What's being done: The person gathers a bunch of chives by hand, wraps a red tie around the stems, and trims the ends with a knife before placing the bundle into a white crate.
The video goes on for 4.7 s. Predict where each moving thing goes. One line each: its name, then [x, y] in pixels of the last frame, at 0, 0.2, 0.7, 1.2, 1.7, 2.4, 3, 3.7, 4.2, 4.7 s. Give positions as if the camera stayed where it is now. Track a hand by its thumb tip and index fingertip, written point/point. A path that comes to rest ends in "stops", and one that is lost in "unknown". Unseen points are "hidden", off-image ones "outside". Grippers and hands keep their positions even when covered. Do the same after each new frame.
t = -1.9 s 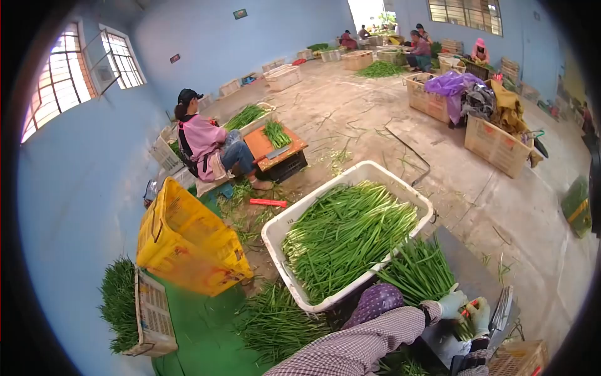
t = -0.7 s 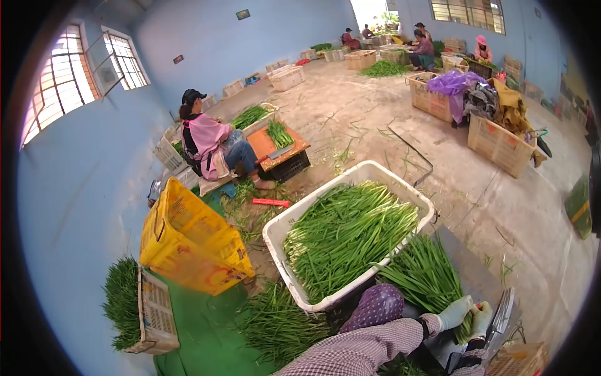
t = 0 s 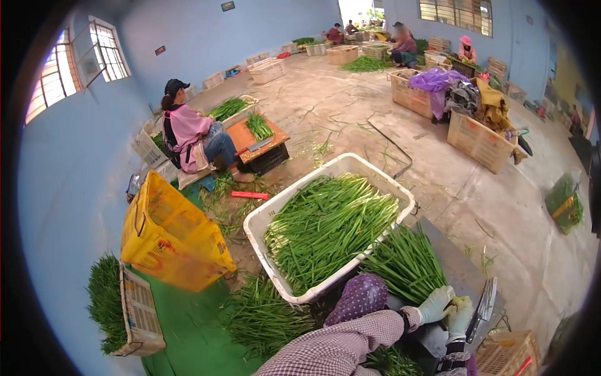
left hand: [450, 301]/[451, 295] [449, 300]/[448, 297] [453, 292]/[455, 289] [456, 286]/[455, 289] [448, 304]/[447, 297] [452, 293]/[453, 289] [451, 305]/[454, 296] [458, 278]/[456, 275] unknown
right hand: [455, 306]/[455, 304] [455, 302]/[457, 301] [447, 305]/[450, 303] [454, 295]/[456, 296] [452, 295]/[456, 296] [449, 310]/[452, 306] [456, 301]/[457, 302] [436, 334]/[452, 314] unknown

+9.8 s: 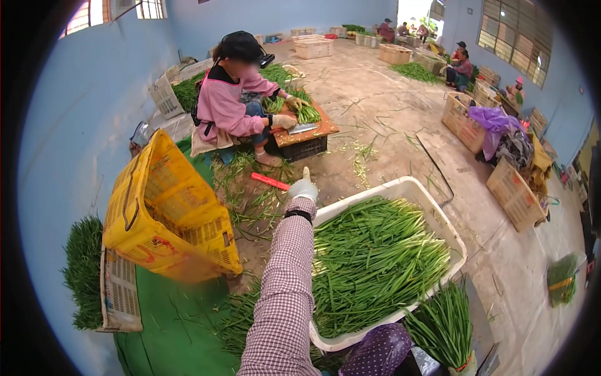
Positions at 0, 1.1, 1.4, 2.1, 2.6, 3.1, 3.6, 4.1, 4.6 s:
left hand: [314, 185]/[304, 167] [321, 189]/[313, 175] [325, 224]/[316, 201] [321, 240]/[313, 211] unknown

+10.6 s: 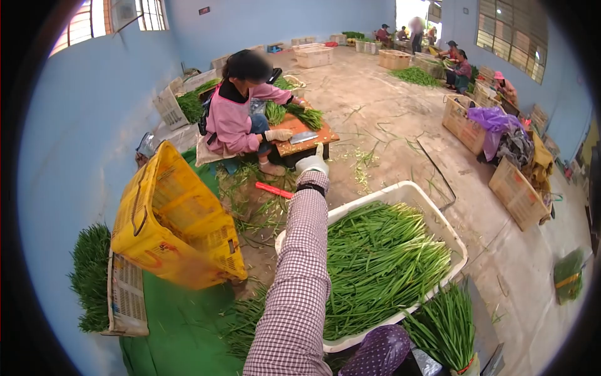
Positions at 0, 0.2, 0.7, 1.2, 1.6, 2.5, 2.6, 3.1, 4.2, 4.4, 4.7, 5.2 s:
bunch of chives: [448, 331] [448, 331] [449, 332] [449, 333] [452, 335] [455, 337] [455, 337] [464, 340] [460, 348] [455, 345] stops
red tie: [466, 367] [466, 367] [466, 368] [466, 368] [466, 371] [466, 371] [467, 370] [472, 370] [470, 361] [464, 360] [465, 354] [463, 352]
broad steel knife: [494, 359] [494, 359] [494, 359] [494, 359] [494, 359] [494, 359] [494, 359] [494, 359] outside outside outside outside
left hand: [323, 165]/[317, 145] [320, 155]/[316, 138] [317, 167]/[309, 148] [369, 285]/[370, 265] [385, 326]/[387, 308] outside/[466, 364] [450, 375]/[468, 356] [460, 371]/[483, 350] outside/[486, 365] outside/[482, 364] outside/[471, 367] outside/[470, 363]
right hand: [448, 373]/[472, 356] [452, 370]/[475, 352] [458, 363]/[481, 345] [453, 362]/[476, 342] [457, 362]/[480, 343] [452, 375]/[480, 359] [452, 375]/[480, 359] outside/[493, 362] outside outside outside outside

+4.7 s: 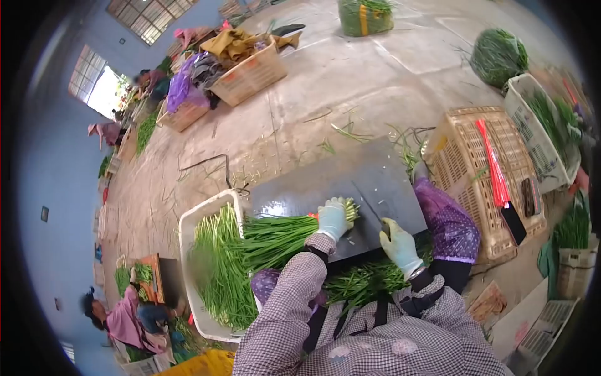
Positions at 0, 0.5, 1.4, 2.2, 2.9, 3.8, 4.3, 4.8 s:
bunch of chives: [291, 234] [290, 234] [289, 234] [293, 239] [287, 237] [296, 254] [303, 263] [310, 262]
red tie: [313, 216] [312, 217] [313, 217] [314, 225] hidden [324, 280] [333, 281] [345, 284]
broad steel knife: [369, 206] [358, 218] [345, 197] [362, 207] [348, 186] [355, 195] stops
left hand: [351, 223]/[341, 204] [350, 218]/[338, 203] [349, 222]/[340, 205] [347, 243]/[335, 208] [340, 235]/[329, 202] [305, 276]/[325, 264] [319, 281]/[328, 270] [333, 282]/[331, 273]
right hand: [380, 232]/[385, 219] [365, 234]/[373, 227] [357, 222]/[367, 220] [370, 232]/[380, 230] [362, 211]/[368, 200] [322, 276]/[326, 275] [319, 273]/[328, 257] [290, 244]/[298, 236]

